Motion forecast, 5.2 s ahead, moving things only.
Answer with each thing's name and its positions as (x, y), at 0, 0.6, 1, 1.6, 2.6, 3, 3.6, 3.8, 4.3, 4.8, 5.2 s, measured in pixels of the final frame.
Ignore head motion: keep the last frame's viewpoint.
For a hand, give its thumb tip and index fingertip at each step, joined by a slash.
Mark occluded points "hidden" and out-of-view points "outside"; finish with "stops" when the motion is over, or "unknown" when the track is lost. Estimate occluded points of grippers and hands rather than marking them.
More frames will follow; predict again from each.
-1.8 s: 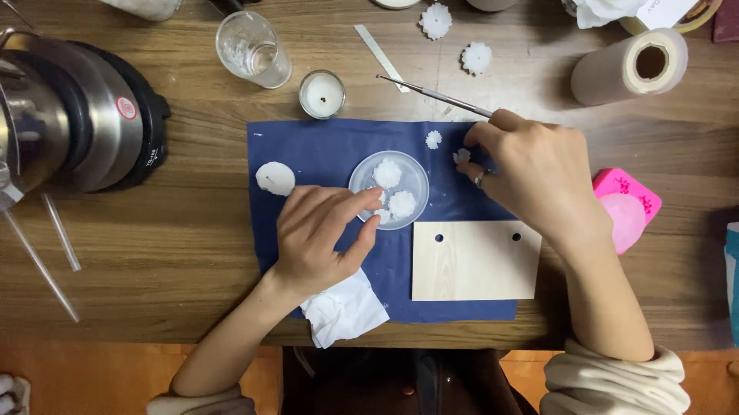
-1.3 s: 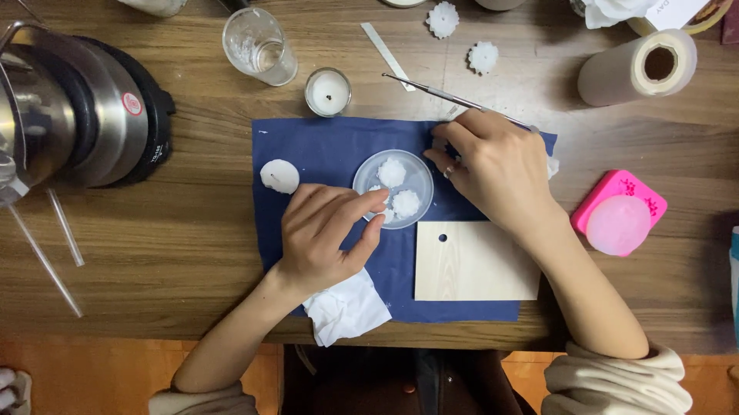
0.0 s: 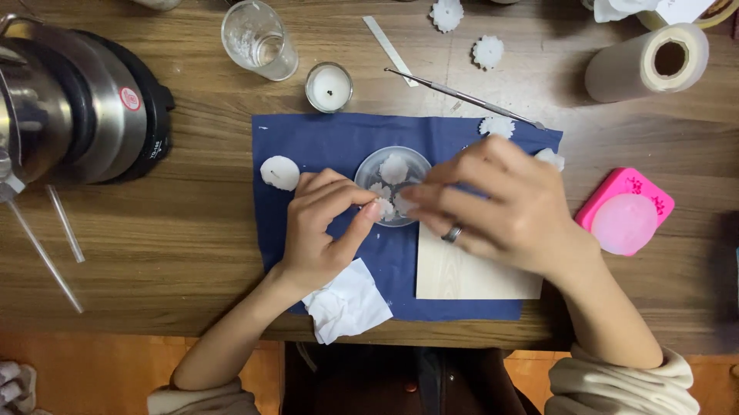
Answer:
small white wax flower: (405, 203) (421, 189) (428, 179) (415, 169) stops
small white wax flower: hidden hidden hidden hidden (462, 164) (427, 185) (426, 185) (423, 183) (418, 185) (415, 183) (413, 181)
left hand: (376, 204)/(373, 213) (379, 206)/(388, 200) stops
right hand: (415, 210)/(408, 196) (423, 195)/(436, 183) (436, 183)/(448, 170) (428, 169)/(435, 152) (467, 176)/(473, 154) (437, 191)/(437, 173) (441, 188)/(439, 172) (432, 183)/(433, 171) (426, 187)/(436, 176) (437, 187)/(443, 172) (431, 188)/(435, 185)

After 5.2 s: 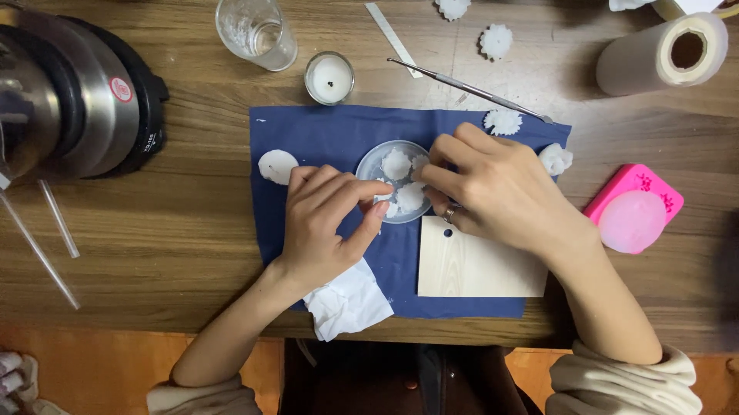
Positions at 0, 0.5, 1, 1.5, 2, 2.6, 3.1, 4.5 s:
left hand: (384, 198)/(388, 197) (386, 198)/(390, 197) (405, 214)/(393, 164) (404, 224)/(396, 144) stops
right hand: (437, 183)/(441, 180) (436, 169)/(455, 189) (483, 153)/(470, 147) (491, 166)/(488, 159) (480, 171)/(477, 164) (453, 192)/(429, 184) (459, 198)/(437, 185) (461, 188)/(445, 180)

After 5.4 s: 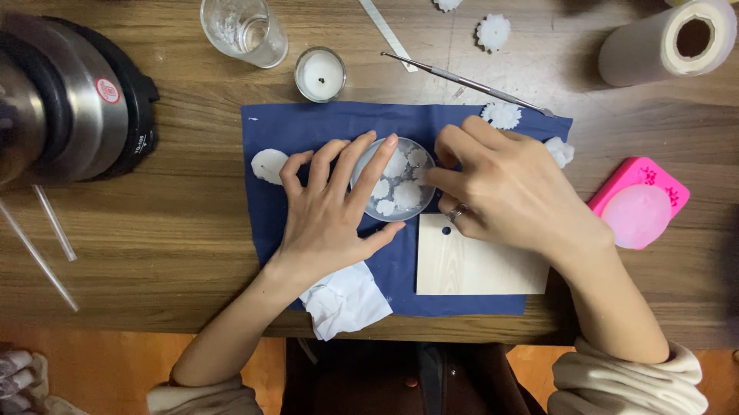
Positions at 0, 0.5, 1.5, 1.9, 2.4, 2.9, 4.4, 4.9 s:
larger white wax flower: (501, 114) (501, 114) (501, 114) (498, 110) (485, 130) (371, 248) (358, 200) (336, 182)
left hand: (401, 220)/(392, 142) (402, 219)/(393, 143) (411, 224)/(390, 142) (338, 174)/(355, 171) (352, 184)/(363, 177) (395, 227)/(390, 192) (358, 180)/(377, 185) (349, 175)/(355, 161)
right hand: (455, 191)/(443, 179) (454, 192)/(436, 175) (510, 140)/(523, 97) (505, 123)/(511, 88) (487, 153)/(501, 118) (399, 236)/(398, 205) (394, 182)/(388, 171) (363, 168)/(367, 161)

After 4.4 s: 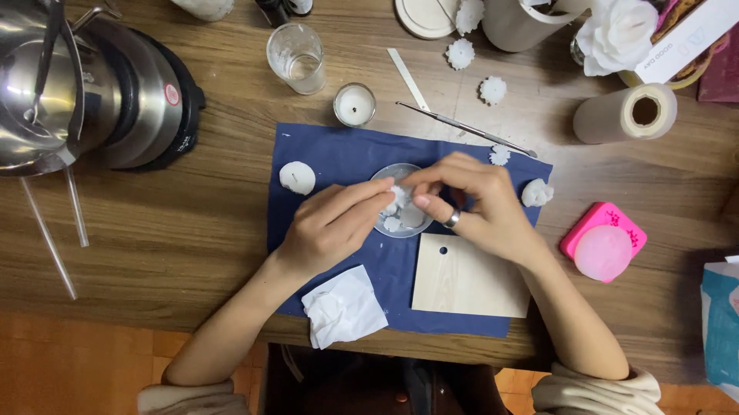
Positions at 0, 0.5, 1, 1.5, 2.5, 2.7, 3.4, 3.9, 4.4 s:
larger white wax flower: (395, 198) (374, 187) (375, 188) (377, 187) (464, 198) (459, 198) (438, 162) (427, 173) (426, 176)
left hand: (379, 193)/(396, 198) (368, 190)/(377, 178) (369, 186)/(376, 184) (373, 187)/(378, 186) (407, 193)/(421, 198) (406, 189)/(421, 197) (393, 190)/(396, 187) (364, 193)/(392, 184) (364, 193)/(392, 184)
right hand: (410, 197)/(405, 188) (382, 185)/(385, 179) (381, 186)/(385, 177) (382, 191)/(388, 182) (466, 203)/(466, 188) (461, 206)/(464, 180) (441, 166)/(443, 160) (431, 176)/(438, 172) (431, 177)/(441, 176)

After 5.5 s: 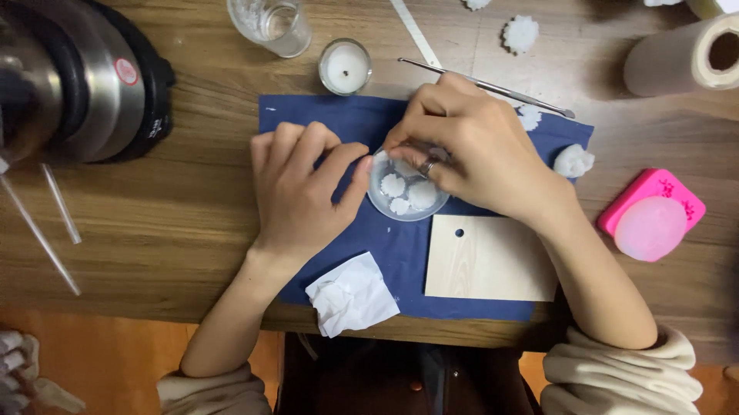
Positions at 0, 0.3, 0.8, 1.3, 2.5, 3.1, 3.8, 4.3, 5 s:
larger white wax flower: (381, 157) (372, 165) (377, 164) (377, 165) (378, 165) (378, 165) (417, 155) (416, 189) (406, 210)
left hand: (365, 151)/(359, 157) (367, 156)/(350, 171) (370, 158)/(351, 171) (371, 158)/(355, 172) (375, 163)/(361, 168) (377, 162)/(365, 170) (369, 170)/(392, 170) (412, 202)/(403, 166) (413, 208)/(404, 189)
right hand: (408, 147)/(391, 150) (402, 152)/(388, 157) (403, 150)/(388, 154) (397, 152)/(388, 155) (401, 151)/(393, 157) (396, 162)/(393, 157) (426, 154)/(433, 148) (415, 184)/(433, 186) (403, 203)/(427, 213)

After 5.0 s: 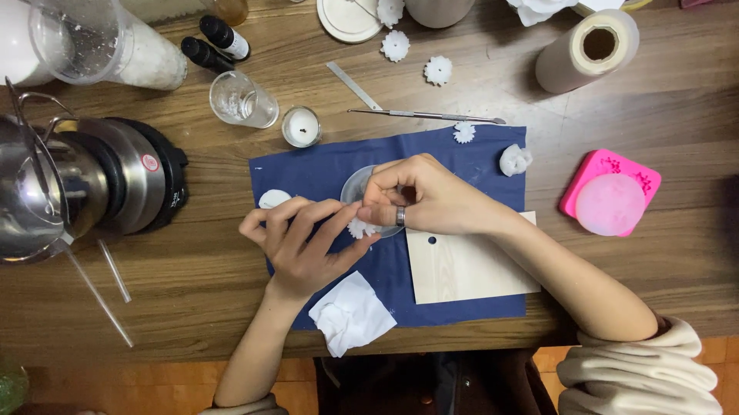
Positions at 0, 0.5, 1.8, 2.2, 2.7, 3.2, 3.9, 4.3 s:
larger white wax flower: (361, 226) (419, 146) (467, 131) (467, 135) (461, 110) (398, 76) stops
small white wax flower: (464, 133) hidden hidden (468, 140) (459, 114) (400, 82) stops
left hand: (370, 224)/(359, 210) (350, 225)/(341, 229) (348, 204)/(349, 222) (319, 206)/(324, 211) (299, 199)/(301, 211) (297, 203)/(299, 212) (251, 201)/(262, 197) (189, 205)/(201, 186)
right hand: (358, 220)/(381, 225) (442, 132)/(435, 143) (463, 149)/(472, 118) (463, 157)/(466, 123) (467, 130)/(461, 99) (404, 101)/(397, 62) (425, 95)/(432, 72) (434, 166)/(434, 154)

